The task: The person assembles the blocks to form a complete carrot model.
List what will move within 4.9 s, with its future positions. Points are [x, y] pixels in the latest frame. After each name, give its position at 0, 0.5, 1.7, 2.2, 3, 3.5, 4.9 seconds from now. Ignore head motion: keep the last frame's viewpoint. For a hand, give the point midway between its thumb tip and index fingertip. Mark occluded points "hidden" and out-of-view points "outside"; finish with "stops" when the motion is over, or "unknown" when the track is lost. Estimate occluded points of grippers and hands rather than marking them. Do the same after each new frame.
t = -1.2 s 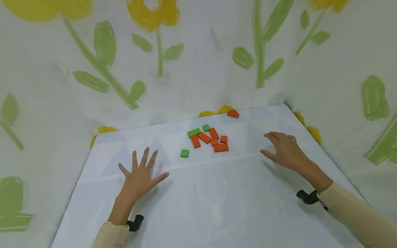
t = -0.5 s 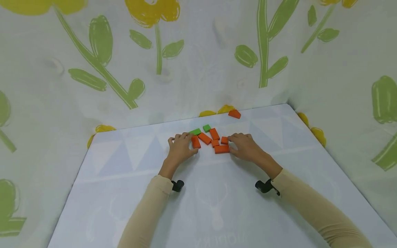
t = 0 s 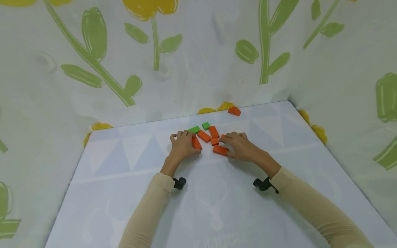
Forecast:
orange rectangular block: [197, 143] [195, 155] [190, 175] stops
orange rectangular block: [220, 150] [220, 150] [219, 155] [206, 167] [198, 171] stops
left hand: [196, 143] [194, 156] [191, 176] stops
right hand: [221, 149] [220, 151] [217, 157] [204, 169] [196, 173] [196, 169] [214, 134]

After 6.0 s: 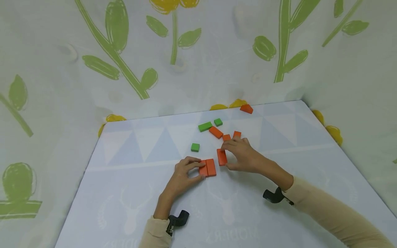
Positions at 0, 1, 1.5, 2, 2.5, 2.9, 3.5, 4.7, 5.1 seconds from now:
orange rectangular block: [221, 157] [218, 166] stops
small orange square block: [226, 138] [226, 138] [226, 138] [227, 139] [226, 147] [221, 159] [212, 175] [210, 179] [210, 180]
right hand: [223, 159] [219, 168] [226, 140] [229, 139] [227, 148] [223, 160] [214, 177] [210, 180] [219, 155]

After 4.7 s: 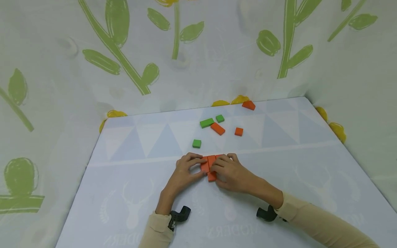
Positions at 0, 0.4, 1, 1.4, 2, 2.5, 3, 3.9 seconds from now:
small orange square block: [239, 132] [239, 132] [239, 132] [239, 132] [230, 142] [223, 163] [221, 173] [221, 175]
right hand: [212, 177] [221, 152] [235, 130] [239, 132] [230, 143] [222, 164] [220, 174] [221, 159]

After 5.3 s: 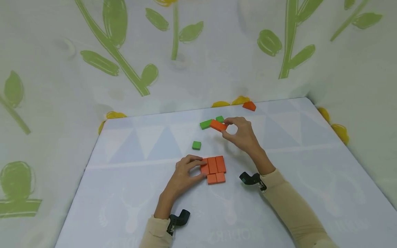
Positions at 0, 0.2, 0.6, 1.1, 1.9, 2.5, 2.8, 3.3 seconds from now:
orange rectangular block: [218, 126] [217, 131] [214, 139] [217, 163] [218, 186] stops
right hand: [222, 128] [222, 132] [220, 141] [224, 164] [223, 186] [222, 187] [223, 186] [243, 133]

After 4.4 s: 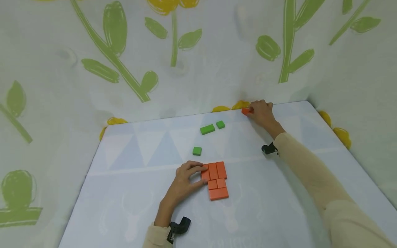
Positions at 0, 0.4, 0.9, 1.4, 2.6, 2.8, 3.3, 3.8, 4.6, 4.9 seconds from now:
orange triangular block: [247, 112] [245, 117] [240, 139] [233, 168] [219, 199] stops
right hand: [247, 113] [246, 120] [242, 141] [235, 173] [220, 204] [220, 204] [221, 183] [216, 139] [210, 128] [215, 132]

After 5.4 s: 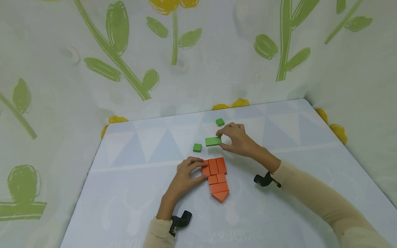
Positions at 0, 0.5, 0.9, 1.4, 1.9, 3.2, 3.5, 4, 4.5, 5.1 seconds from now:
green rectangular block: [213, 141] [211, 150] [211, 154] stops
right hand: [217, 141] [216, 150] [215, 153] [215, 152] [199, 145] [199, 149] [199, 148] [213, 126] [220, 121] [219, 125]

